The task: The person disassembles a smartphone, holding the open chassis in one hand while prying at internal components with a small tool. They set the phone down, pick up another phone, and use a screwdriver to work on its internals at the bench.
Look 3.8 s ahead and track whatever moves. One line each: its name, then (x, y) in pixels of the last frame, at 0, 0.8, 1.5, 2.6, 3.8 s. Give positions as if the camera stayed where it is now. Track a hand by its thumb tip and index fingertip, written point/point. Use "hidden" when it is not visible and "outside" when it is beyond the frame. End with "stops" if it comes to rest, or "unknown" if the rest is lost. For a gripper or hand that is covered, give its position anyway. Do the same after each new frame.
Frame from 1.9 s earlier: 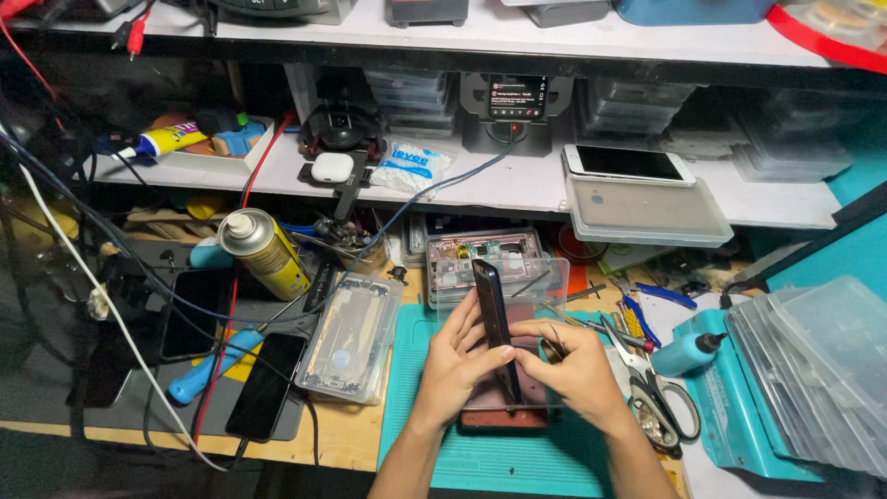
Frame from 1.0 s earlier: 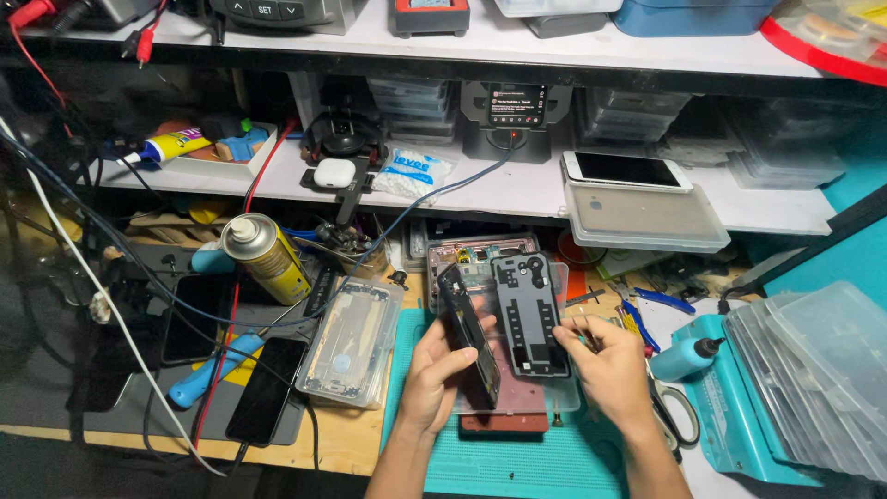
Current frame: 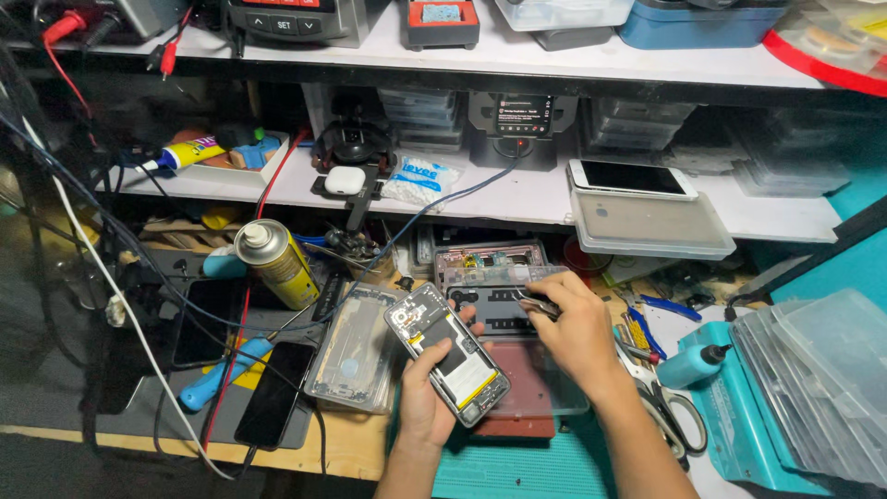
opened smartphone chassis: (446, 355) (485, 344) (453, 341) (455, 336) (442, 331)
small brass screwdriver: (557, 406) (557, 406) (557, 406) (585, 359) (533, 383)
metal tweezers: (538, 304) (613, 344) (566, 334) (584, 336) (584, 336)
left hand: (446, 341)/(452, 304) (493, 361)/(500, 316) (464, 354)/(460, 306) (459, 348)/(458, 303) (458, 347)/(445, 297)
right hand: (531, 310)/(532, 291) (606, 368)/(610, 368) (562, 339)/(564, 333) (566, 358)/(581, 362) (524, 386)/(520, 370)

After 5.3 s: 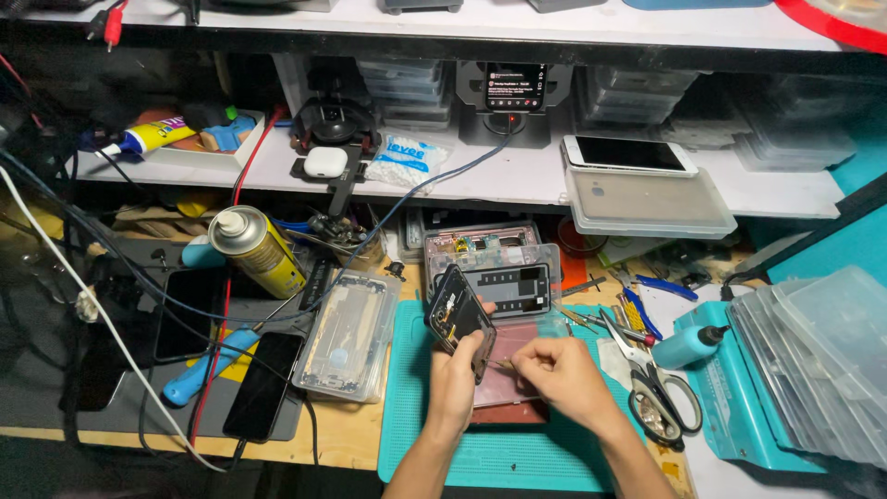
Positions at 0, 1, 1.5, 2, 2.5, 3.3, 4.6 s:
opened smartphone chassis: (460, 319) (449, 324) (444, 316) (455, 313) (434, 317) (379, 322) (418, 320)
small brass screwdriver: (524, 363) (526, 362) (516, 355) (514, 357) (523, 357) (557, 322) (546, 351)
left hand: (476, 331)/(486, 305) (467, 328)/(473, 291) (461, 320)/(468, 284) (472, 319)/(477, 285) (451, 321)/(455, 287) (391, 319)/(405, 286) (419, 314)/(449, 288)
right hand: (514, 361)/(515, 370) (505, 354)/(502, 355) (507, 354)/(503, 361) (513, 350)/(510, 366) (519, 364)/(507, 361) (543, 329)/(535, 324) (542, 359)/(556, 338)

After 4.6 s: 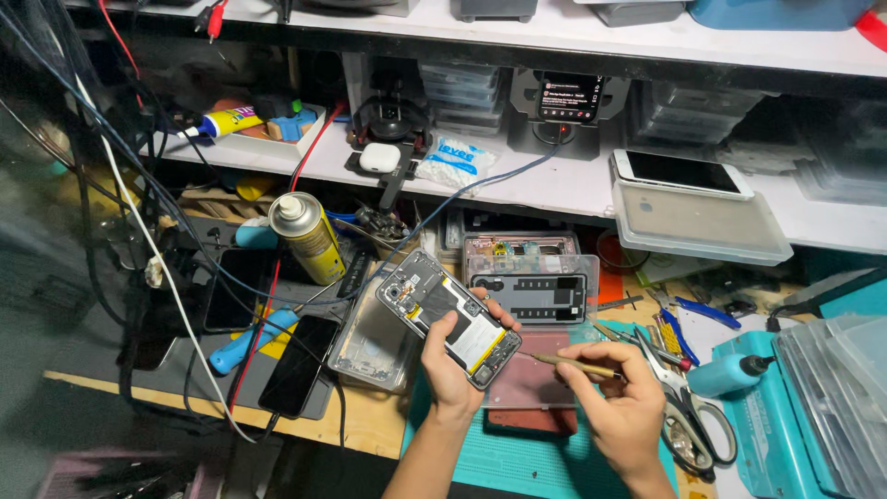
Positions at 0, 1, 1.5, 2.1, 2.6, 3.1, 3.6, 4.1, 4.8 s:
opened smartphone chassis: (449, 319) (462, 327) (506, 349) (497, 338) (482, 329) (486, 320) stops
small brass screwdriver: (574, 365) (573, 365) (548, 356) (549, 355) (548, 354) (551, 354) (561, 362) stops
left hand: (451, 313)/(482, 291) (472, 329)/(496, 304) (509, 354)/(514, 319) (506, 350)/(519, 314) (497, 342)/(511, 316) (501, 336)/(513, 309) stops
right hand: (569, 372)/(585, 352) (564, 365)/(575, 354) (560, 356)/(551, 362) (552, 355)/(547, 364) (548, 354)/(544, 355) (553, 351)/(545, 360) (550, 360)/(545, 352) stops

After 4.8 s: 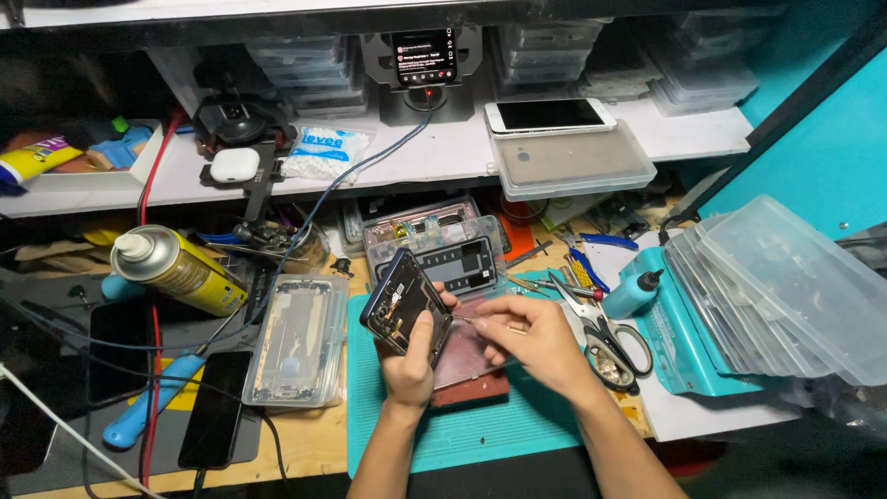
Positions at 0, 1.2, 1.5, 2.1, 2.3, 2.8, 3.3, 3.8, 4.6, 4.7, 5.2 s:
opened smartphone chassis: (406, 306) (373, 310) (372, 309) (354, 310) (352, 311) (347, 320) (349, 323) (401, 321) (441, 304) (429, 291) (357, 317)
small brass screwdriver: (492, 324) (488, 328) (485, 327) (513, 315) (510, 328) (509, 315) (492, 306) (509, 294) (531, 275) (524, 275) (519, 297)
left hand: (425, 313)/(433, 287) (379, 303)/(406, 279) (376, 301)/(405, 277) (361, 304)/(383, 276) (354, 305)/(382, 276) (340, 311)/(368, 281) (342, 314)/(370, 282) (374, 300)/(432, 288) (313, 316)/(428, 289) (378, 322)/(429, 276) (308, 310)/(368, 265)
right hand: (484, 326)/(477, 324) (477, 331)/(469, 322) (481, 331)/(472, 322) (514, 317)/(499, 314) (516, 319)/(489, 317) (493, 322)/(475, 306) (473, 316)/(472, 315) (502, 293)/(480, 294) (518, 278)/(509, 289) (508, 280)/(505, 293) (518, 285)/(493, 303)

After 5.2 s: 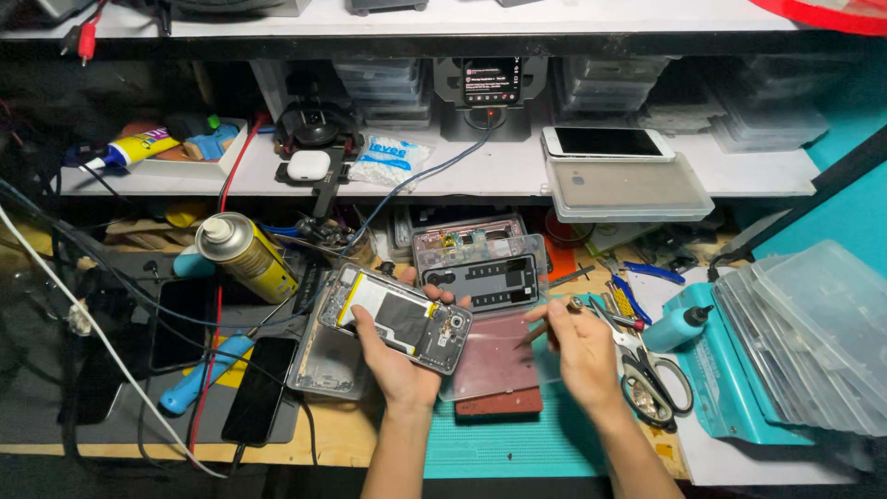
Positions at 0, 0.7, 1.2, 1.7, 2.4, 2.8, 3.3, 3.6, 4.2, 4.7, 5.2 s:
opened smartphone chassis: (396, 319) (422, 325) (425, 327) (456, 322) (450, 316) (452, 314) (450, 312) (453, 308) (452, 308) (440, 311) (385, 309)
small brass screwdriver: (556, 319) (529, 349) (524, 352) (517, 346) (518, 346) (517, 347) (522, 349) (528, 345) (526, 347) (529, 352) (535, 346)
left hand: (352, 307)/(411, 270) (354, 328)/(446, 281) (366, 338)/(449, 287) (438, 356)/(479, 306) (422, 316)/(478, 301) (427, 315)/(480, 298) (423, 313)/(471, 284) (426, 308)/(473, 280) (426, 311)/(472, 279) (411, 311)/(461, 281) (341, 309)/(403, 274)
right hand: (556, 306)/(528, 322) (522, 353)/(518, 336) (516, 353)/(512, 338) (516, 347)/(512, 346) (517, 350)/(510, 346) (517, 343)/(510, 359) (515, 347)/(508, 347) (517, 345)/(510, 346) (518, 346)/(510, 342) (516, 352)/(509, 344) (543, 343)/(519, 332)

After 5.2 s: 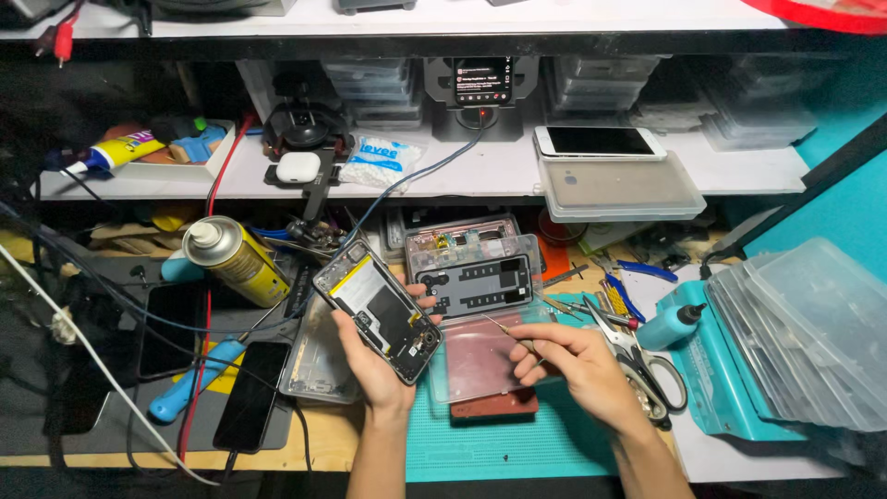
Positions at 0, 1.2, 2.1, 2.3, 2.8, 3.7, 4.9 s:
opened smartphone chassis: (378, 312) (395, 322) (431, 314) (431, 316) (435, 317) (489, 288) (470, 288)
small brass screwdriver: (529, 347) (531, 318) (520, 359) (505, 360) (500, 362) (518, 347) (519, 345)
left hand: (333, 313)/(396, 276) (348, 315)/(418, 285) (384, 305)/(455, 280) (391, 309)/(457, 281) (403, 314)/(455, 284) (481, 327)/(484, 271) (459, 311)/(490, 292)
right hand: (538, 343)/(513, 333) (520, 330)/(515, 327) (521, 365)/(512, 351) (507, 365)/(499, 348) (498, 369)/(491, 352) (524, 341)/(518, 362) (513, 343)/(504, 338)

